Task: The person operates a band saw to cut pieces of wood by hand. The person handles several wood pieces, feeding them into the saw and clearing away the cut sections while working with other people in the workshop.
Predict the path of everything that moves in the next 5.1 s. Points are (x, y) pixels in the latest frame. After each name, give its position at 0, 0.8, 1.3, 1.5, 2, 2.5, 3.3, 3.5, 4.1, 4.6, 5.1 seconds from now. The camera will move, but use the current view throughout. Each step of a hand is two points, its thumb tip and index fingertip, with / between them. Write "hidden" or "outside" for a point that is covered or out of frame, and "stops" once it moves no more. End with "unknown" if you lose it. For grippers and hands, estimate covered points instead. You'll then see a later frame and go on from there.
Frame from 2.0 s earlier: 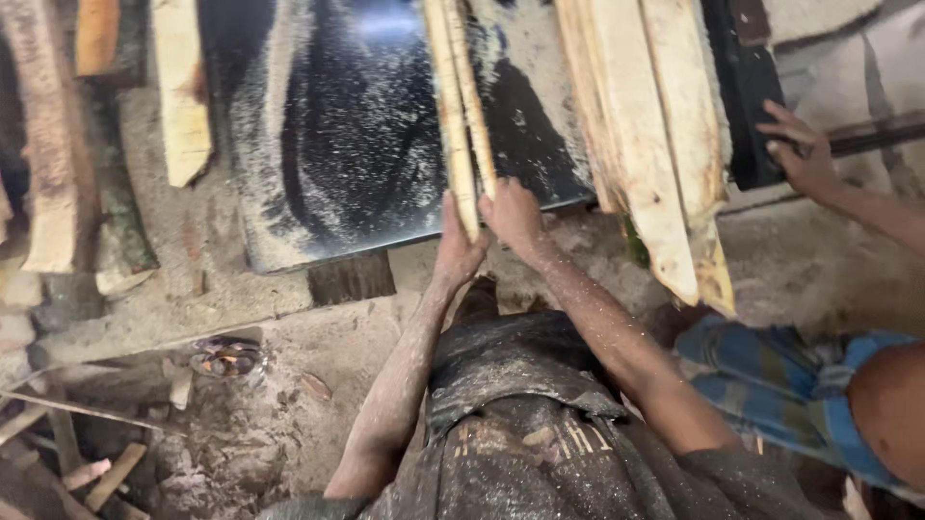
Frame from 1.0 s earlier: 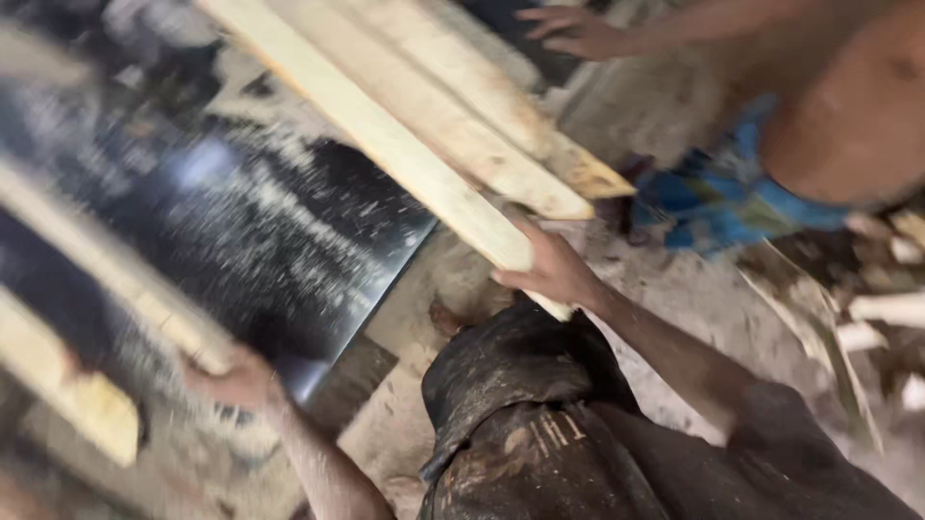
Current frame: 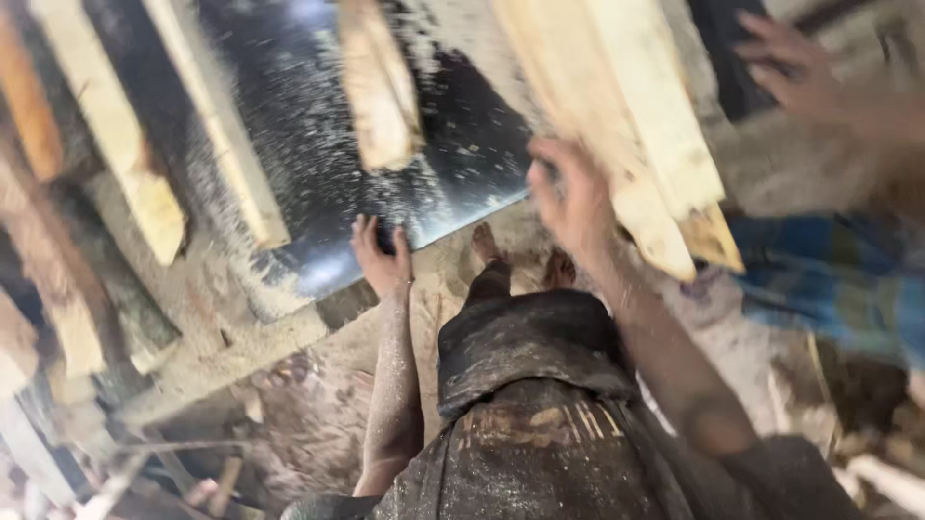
thick pale wood batten: (217, 123) (217, 123) (217, 123) (217, 123) (217, 123) (217, 123) (217, 123) (217, 123) (217, 123) (217, 123) (435, 137)
pale wood offcut with green bark: (379, 79) (333, 124) (300, 233) (295, 255) (286, 235) (251, 198) (576, 311) (666, 367) outside hidden hidden
pale slat with tapered end: hidden (351, 92) (329, 195) (338, 213) (391, 190) (424, 126) (650, 268) stops
left hand: (399, 227)/(372, 215) (400, 171)/(326, 135) (381, 302)/(309, 260) (379, 330)/(310, 287) (354, 286)/(355, 272) (369, 269)/(385, 263) (566, 285)/(570, 266) (689, 410)/(704, 387) (723, 491)/(752, 471) (431, 311)/(427, 303) (494, 227)/(446, 193)
right hand: (526, 171)/(530, 142) (383, 108)/(399, 100) (383, 236)/(394, 217) (390, 256)/(401, 243) (469, 291)/(495, 242) (513, 267)/(548, 206) (679, 417)/(702, 401) (708, 435)/(748, 441) outside (613, 329)/(600, 322) (477, 180)/(481, 151)

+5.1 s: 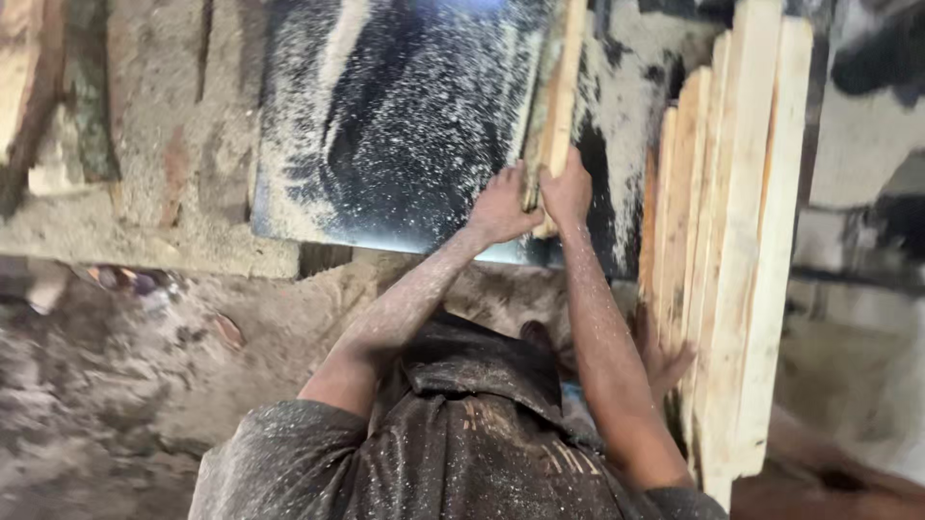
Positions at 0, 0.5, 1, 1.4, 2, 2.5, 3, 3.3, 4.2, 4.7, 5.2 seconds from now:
thick pale wood batten: (546, 108) (572, 85) (485, 208) (348, 211) (473, 156) (558, 119) (606, 60) (610, 35) (584, 184) (541, 207) hidden
narrow pale wood slat: (567, 101) (565, 85) (539, 226) (543, 243) (672, 257) (742, 241) (766, 210) stops
pale slat with dark knot: hidden hidden hidden hidden hidden hidden hidden hidden hidden (614, 204) (597, 188)
left hand: (537, 212)/(513, 161) (538, 221)/(524, 176) (490, 370)/(504, 346) (463, 345)/(459, 315) (454, 249)/(446, 223) (505, 243)/(492, 213) (565, 142)/(560, 125) (567, 108)/(566, 102) (586, 254)/(550, 202) (577, 350)/(586, 329) (105, 114)/(92, 108)
right hand: (544, 168)/(560, 148) (556, 186)/(572, 174) (535, 296)/(565, 273) (535, 322)/(563, 302) (590, 293)/(627, 285) (659, 261)/(689, 255) (571, 104)/(598, 106) (589, 84)/(616, 67) (547, 283)/(584, 251) (597, 297)/(636, 272) (584, 294)/(631, 272)

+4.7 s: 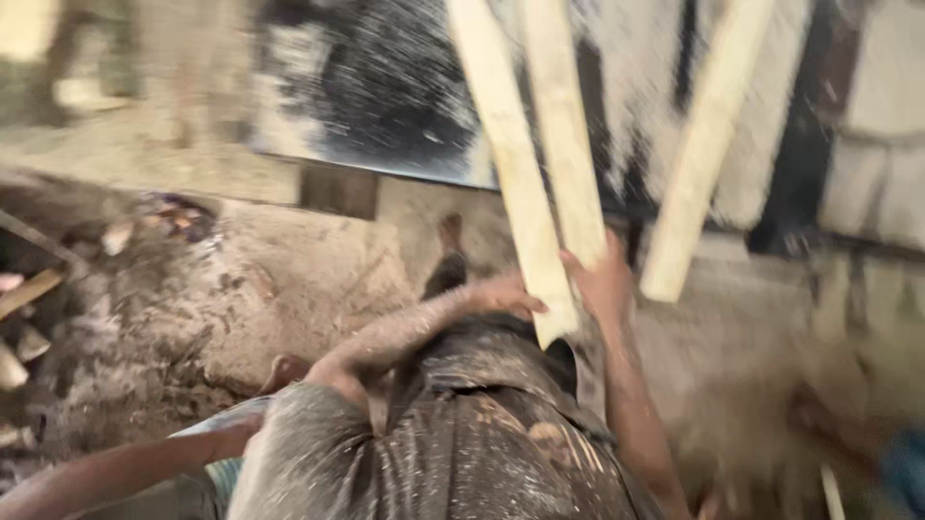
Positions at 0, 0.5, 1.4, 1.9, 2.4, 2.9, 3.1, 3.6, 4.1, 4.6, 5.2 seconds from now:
pale slat with dark knot: (564, 130) (546, 113) (759, 149) (757, 90) (744, 153) stops
curved orange wood with green bark: hidden hidden hidden hidden outside outside outside (514, 135) (485, 110) (439, 48) (439, 48)
red wood slat: hidden hidden hidden hidden hidden hidden hidden (550, 145) (573, 165) (654, 186) (649, 200)
left hand: (544, 311)/(556, 292) (26, 30)/(14, 25) (451, 150)/(437, 128) (444, 149)/(430, 126) (605, 112)/(555, 28) (600, 85)/(561, 5) (585, 111)/(543, 30) (500, 324)/(481, 244) (507, 231)/(494, 161) (463, 179)/(441, 143) (462, 183)/(450, 157)
right hand: (566, 256)/(608, 231) (554, 254)/(603, 232) (665, 221)/(720, 202) (670, 229)/(721, 205) (604, 80)/(599, 92) (603, 75)/(598, 64) (585, 98)/(585, 86) (506, 276)/(524, 254) (562, 281)/(597, 255) (611, 265)/(653, 253) (670, 243)/(721, 211)

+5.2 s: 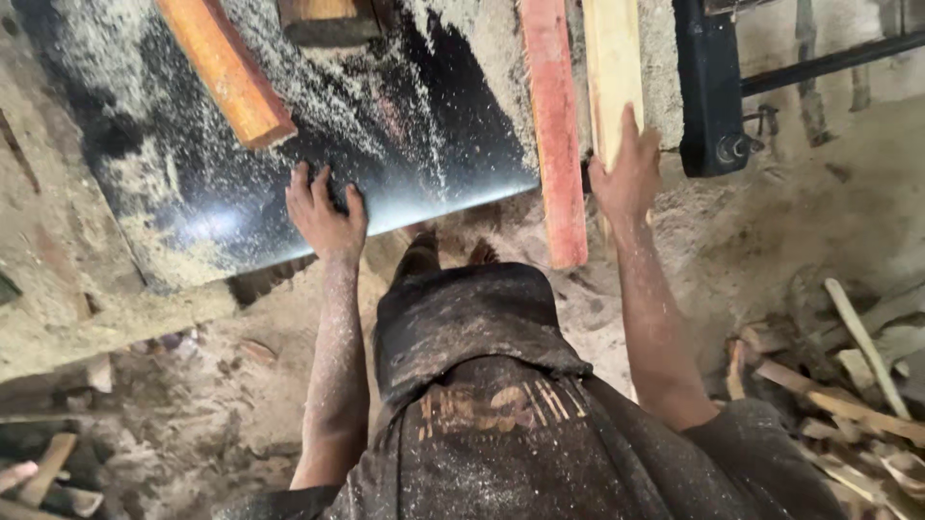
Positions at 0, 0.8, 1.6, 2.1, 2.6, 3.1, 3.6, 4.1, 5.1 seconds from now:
curved orange wood with green bark: (224, 69) hidden hidden hidden hidden hidden hidden outside (412, 53)
thick brown log: (330, 20) (330, 20) outside (410, 24) (355, 166) (368, 82) outside outside hidden
wide golden-brown wood slab: hidden hidden hidden hidden (415, 143) (438, 142) (576, 79) (534, 82) (534, 82)
left hand: (350, 184)/(323, 163) (352, 175)/(330, 158) outside (432, 61)/outside (465, 290)/(426, 219) (313, 69)/(246, 44) (355, 136)/(325, 114) (469, 54)/outside (455, 267)/(396, 201)
right hand: (596, 159)/(636, 105) (577, 154)/(617, 121) outside (422, 58)/(443, 23) (505, 196)/(498, 186) (482, 193)/(489, 160) (567, 118)/(603, 75) (396, 2)/outside (406, 190)/(454, 161)

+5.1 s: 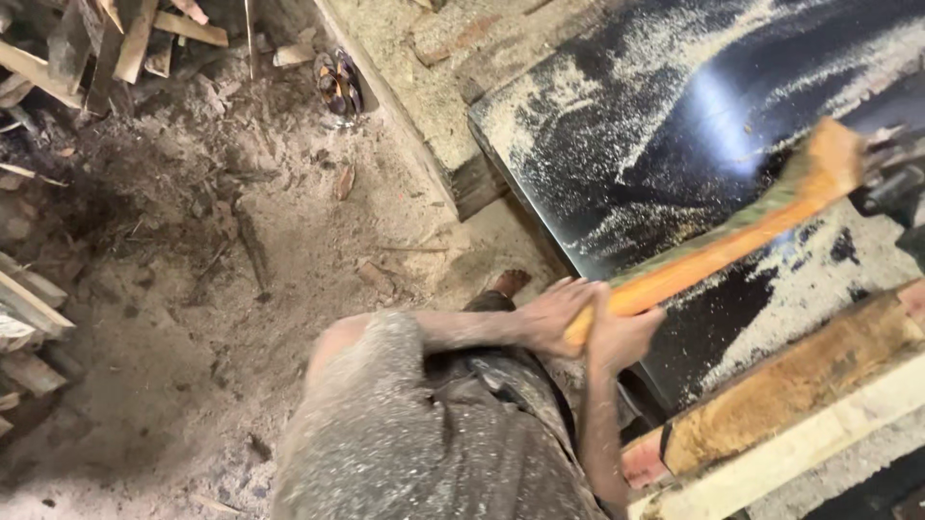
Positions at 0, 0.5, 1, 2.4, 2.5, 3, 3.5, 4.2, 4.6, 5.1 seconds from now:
curved orange wood with green bark: (730, 243) (685, 180) (598, 135) (610, 132) stops
pink slat with pointed tip: hidden (687, 284) (725, 395) (774, 379) stops
thick brown log: hidden hidden hidden (726, 167) (721, 173) (713, 185) (576, 234) (638, 130) stops
brown wood slab: hidden hidden hidden hidden hidden hidden (611, 252) (685, 299) (787, 317) (790, 311)
left hand: (592, 360)/(602, 286) (585, 331)/(622, 288) (603, 194)/(596, 147) (718, 194)/(714, 131) (716, 197)/(717, 133) (687, 240)/(683, 168) (534, 370)/(547, 281) (590, 209)/(593, 170) (595, 289)/(604, 265) (618, 268)/(620, 259)
right hand: (610, 288)/(651, 308) (600, 372)/(648, 382) (670, 431)/(709, 440) (725, 187)/(720, 193) (722, 188)/(725, 195) (686, 225)/(679, 230) (580, 301)/(588, 291) (596, 376)/(664, 366) (686, 360)/(728, 356) (667, 263)/(695, 262)

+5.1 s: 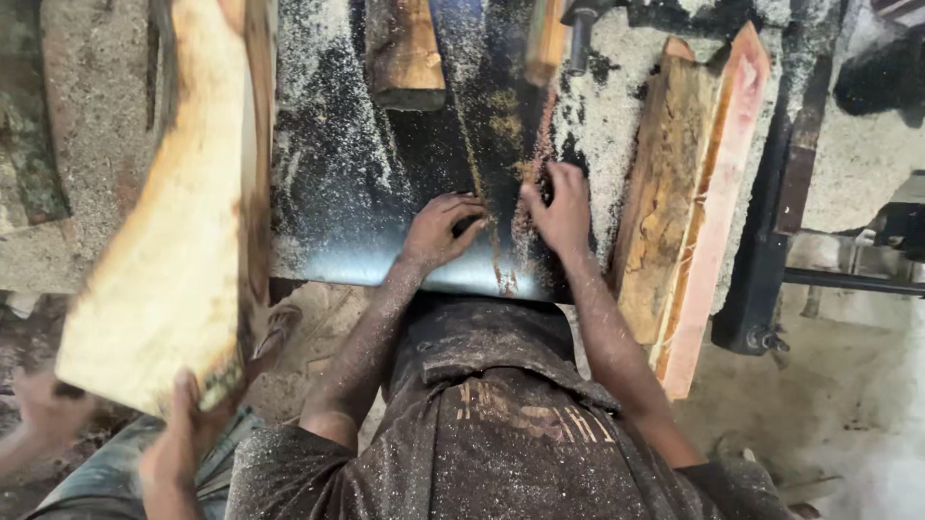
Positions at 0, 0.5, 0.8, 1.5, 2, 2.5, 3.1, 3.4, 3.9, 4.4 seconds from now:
curved orange wood with green bark: (546, 40) (539, 75) (535, 109) (454, 281) (440, 247) (516, 169) (460, 307) hidden hidden hidden
thick brown log: (405, 52) (405, 52) (405, 52) (405, 52) (405, 52) (405, 52) (405, 52) (405, 52) (676, 80) (676, 74)
pale pink slat with orange edge: hidden hidden hidden (503, 274) (652, 323) (750, 245) (805, 291) stops
left hand: (482, 223)/(480, 210) (487, 210)/(480, 197) (495, 209)/(486, 184) (468, 353)/(457, 322) (414, 320)/(391, 294) (511, 230)/(460, 164) (453, 310)/(479, 271) (234, 228)/(171, 209) (719, 197)/(656, 115) (700, 191)/(654, 116)
right hand: (525, 183)/(553, 160) (519, 82)/(545, 87) (517, 126)/(538, 130) (502, 319)/(498, 308) (610, 382)/(637, 355) (712, 294)/(737, 285) (655, 286)/(661, 270) (636, 248)/(647, 236) (674, 190)/(663, 184) (683, 186)/(667, 177)

